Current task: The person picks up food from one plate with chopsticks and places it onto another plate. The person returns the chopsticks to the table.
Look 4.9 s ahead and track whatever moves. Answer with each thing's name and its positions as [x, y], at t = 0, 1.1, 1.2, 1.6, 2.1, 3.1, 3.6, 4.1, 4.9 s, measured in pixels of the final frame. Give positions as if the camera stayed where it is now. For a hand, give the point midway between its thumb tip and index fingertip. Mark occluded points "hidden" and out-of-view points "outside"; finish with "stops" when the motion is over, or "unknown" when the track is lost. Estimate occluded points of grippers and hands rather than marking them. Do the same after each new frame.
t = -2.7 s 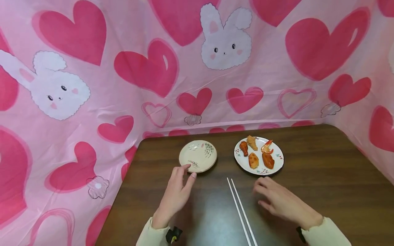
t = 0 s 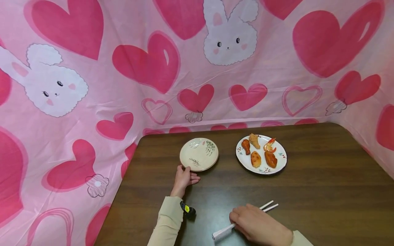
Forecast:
pair of white chopsticks: [244, 221] [254, 184] [254, 184] [254, 184] [259, 185] [263, 186] [263, 188] [266, 189] [275, 179]
right hand: [235, 230] [252, 188] [252, 188] [252, 188] [256, 188] [256, 191] [257, 193] [258, 196] [261, 178]

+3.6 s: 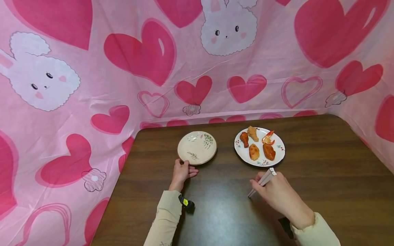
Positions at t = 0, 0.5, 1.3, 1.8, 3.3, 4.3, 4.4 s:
pair of white chopsticks: [262, 182] [265, 183] [274, 173] [277, 157] [268, 150] [269, 158] [269, 158]
right hand: [255, 187] [256, 190] [260, 172] [268, 153] [262, 146] [262, 153] [262, 153]

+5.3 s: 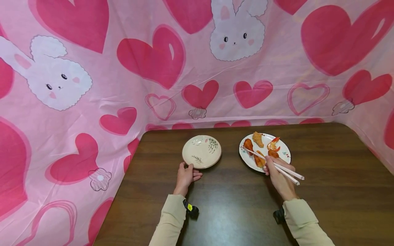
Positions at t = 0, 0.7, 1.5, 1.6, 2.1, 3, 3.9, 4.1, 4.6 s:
pair of white chopsticks: [275, 165] [265, 163] [235, 156] [232, 156] [223, 157] [212, 153] stops
red-brown chicken drumstick: [248, 145] [239, 141] [209, 139] [208, 140] [202, 147] [196, 145] stops
right hand: [267, 159] [257, 159] [227, 154] [225, 153] [217, 154] [206, 150] stops

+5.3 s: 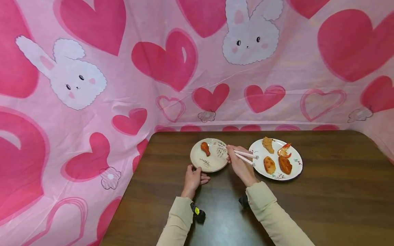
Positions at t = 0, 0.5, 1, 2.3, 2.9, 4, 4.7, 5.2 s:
pair of white chopsticks: [236, 153] [259, 149] [287, 149] [289, 152] [284, 147] [289, 152] [290, 158] [290, 159]
right hand: [227, 149] [251, 147] [280, 146] [285, 150] [281, 148] [285, 150] [284, 159] [284, 159]

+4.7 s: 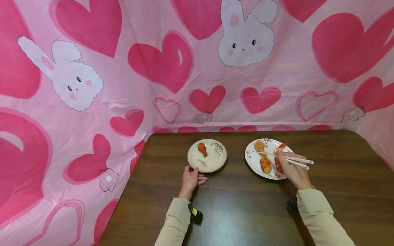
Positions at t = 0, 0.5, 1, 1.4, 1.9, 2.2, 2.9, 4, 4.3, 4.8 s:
pair of white chopsticks: [285, 158] [285, 159] [285, 160] [286, 160] [286, 161] [285, 161] [280, 160] [256, 159] [251, 159] [243, 160]
golden breaded chicken drumstick: [260, 146] [259, 146] [259, 146] [260, 146] [260, 145] [259, 144] [251, 142] [227, 139] [223, 140] [217, 144]
right hand: [279, 158] [279, 159] [279, 160] [279, 159] [279, 158] [278, 158] [271, 156] [248, 157] [243, 157] [235, 159]

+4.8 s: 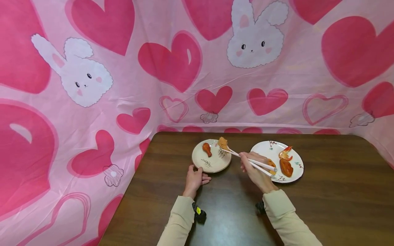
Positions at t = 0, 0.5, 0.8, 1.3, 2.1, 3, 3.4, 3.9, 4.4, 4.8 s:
pair of white chopsticks: [249, 161] [242, 162] [239, 161] [235, 160] [230, 160] [231, 159] [231, 160] [233, 159] [237, 158] [244, 156]
golden breaded chicken drumstick: [223, 143] [221, 149] [220, 149] [217, 148] stops
right hand: [241, 160] [236, 162] [234, 161] [229, 158] [225, 161] [225, 160] [226, 160] [227, 158] [230, 156] [237, 155]

